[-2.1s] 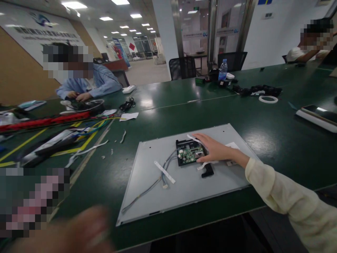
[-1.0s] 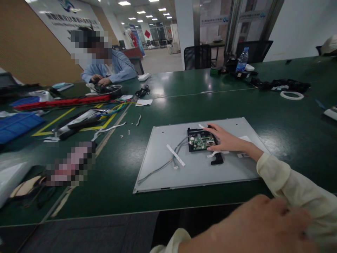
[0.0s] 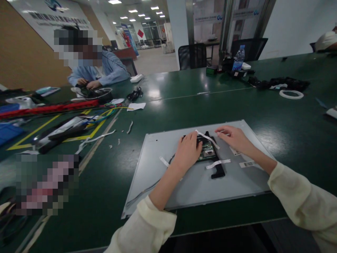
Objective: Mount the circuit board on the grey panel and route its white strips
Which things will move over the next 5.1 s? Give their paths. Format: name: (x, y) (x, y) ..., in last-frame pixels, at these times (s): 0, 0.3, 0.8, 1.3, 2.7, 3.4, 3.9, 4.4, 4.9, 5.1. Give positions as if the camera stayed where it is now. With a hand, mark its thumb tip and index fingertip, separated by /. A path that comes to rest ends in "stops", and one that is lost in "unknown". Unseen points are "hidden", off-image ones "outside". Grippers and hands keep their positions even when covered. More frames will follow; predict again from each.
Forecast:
left hand: (200, 142)/(199, 134) (201, 142)/(199, 134) (197, 141)/(199, 132) (196, 141)/(199, 133) (202, 141)/(204, 135) (197, 142)/(200, 146) (205, 148)/(208, 148) (212, 153)/(216, 154) (221, 157)/(221, 162) (221, 161)/(220, 166)
right hand: (218, 134)/(214, 132) (217, 140)/(216, 141) (217, 142)/(214, 139) (219, 140)/(214, 137) (219, 147)/(217, 150) (223, 160)/(223, 162) (221, 165)/(223, 163) (223, 160)/(224, 160) (226, 162)/(224, 161) (226, 161)/(221, 160)

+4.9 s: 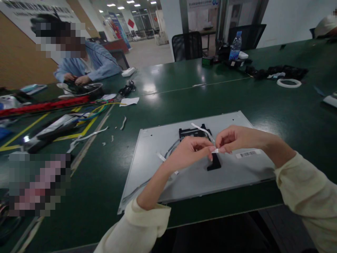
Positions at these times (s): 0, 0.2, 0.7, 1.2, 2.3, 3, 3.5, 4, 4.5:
green circuit board in black bracket with cables: (195, 137) (195, 137) (195, 137) (195, 137) (195, 137) (195, 137) (195, 137) (191, 148) (192, 146)
short white tape strip: (215, 151) (215, 151) (210, 145) (214, 153) (213, 155) (212, 157) (206, 163) stops
straight white tape strip: (162, 158) (162, 158) (162, 158) (162, 158) (162, 158) (162, 158) (162, 158) (161, 171) (151, 172)
left hand: (215, 150)/(215, 154) (215, 154)/(214, 158) (210, 149)/(212, 152) (208, 155)/(203, 164) (207, 156)/(202, 160) (198, 162)/(193, 169) (150, 137)/(152, 139) (160, 154)/(156, 159) (154, 148)/(152, 151)
right hand: (220, 154)/(219, 154) (220, 153)/(216, 152) (222, 148)/(218, 150) (221, 155)/(218, 153) (219, 156)/(221, 152) (223, 152)/(226, 149) (212, 143)/(208, 147) (205, 155)/(196, 151) (202, 166)/(190, 161)

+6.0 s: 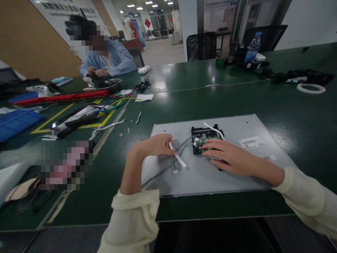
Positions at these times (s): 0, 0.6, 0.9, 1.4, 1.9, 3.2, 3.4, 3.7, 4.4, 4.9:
straight white tape strip: (178, 156) (174, 151) (175, 152) (173, 150) (173, 151) stops
left hand: (175, 153)/(170, 147) (174, 147)/(169, 142) (175, 145)/(170, 142) (175, 147)/(171, 143) (173, 146)/(171, 144) (172, 149)/(171, 149) (173, 148)/(171, 149) (171, 146)/(169, 147) (169, 140)/(167, 142) (171, 149)/(171, 150)
right hand: (214, 163)/(202, 157) (215, 162)/(202, 157) (214, 162)/(202, 156) (186, 186)/(177, 169) (182, 188)/(176, 173) (182, 186)/(173, 171) (183, 186)/(174, 171) (182, 186)/(175, 175) (184, 195)/(176, 189) (184, 191)/(175, 177)

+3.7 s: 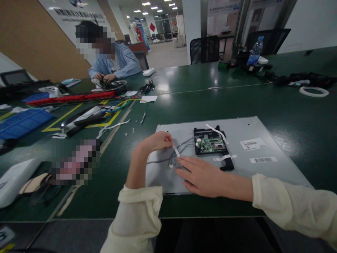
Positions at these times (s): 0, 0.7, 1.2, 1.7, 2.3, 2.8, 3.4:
grey metal panel: (211, 155) (211, 155) (211, 155) (211, 155) (211, 155) (218, 148) (259, 134)
left hand: (174, 145)/(172, 147) (172, 140)/(170, 142) (173, 148)/(174, 149) (176, 152)/(175, 153) (176, 129)/(177, 128) (171, 125)/(172, 123) (177, 129)/(177, 131)
right hand: (184, 184)/(177, 173) (185, 193)/(178, 187) (186, 189)/(177, 176) (186, 189)/(176, 176) (185, 197)/(173, 181) (185, 179)/(175, 166) (206, 132)/(204, 123)

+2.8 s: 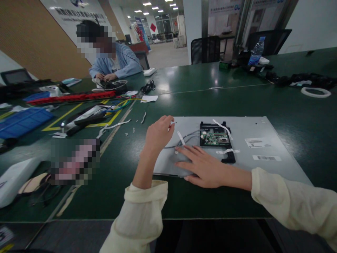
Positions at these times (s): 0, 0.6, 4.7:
grey metal panel: (220, 148) (261, 134) (317, 120)
left hand: (172, 125)/(173, 123) (178, 129)/(178, 130) (187, 139)/(187, 141)
right hand: (187, 179)/(176, 165) (207, 132)/(206, 123) unknown

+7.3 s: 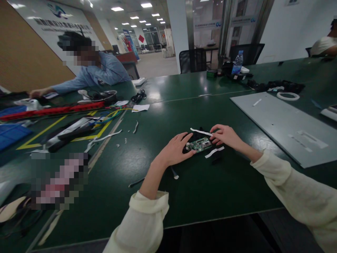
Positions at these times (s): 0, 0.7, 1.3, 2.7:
straight white tape strip: (257, 103) (257, 103) (257, 103) (169, 134)
left hand: (195, 152)/(193, 134) (195, 151)/(193, 135) (195, 151)/(193, 135) (195, 154)/(194, 141)
right hand: (211, 136)/(210, 133) (213, 137)/(210, 137) (240, 109)/(237, 109) (181, 135)/(175, 132)

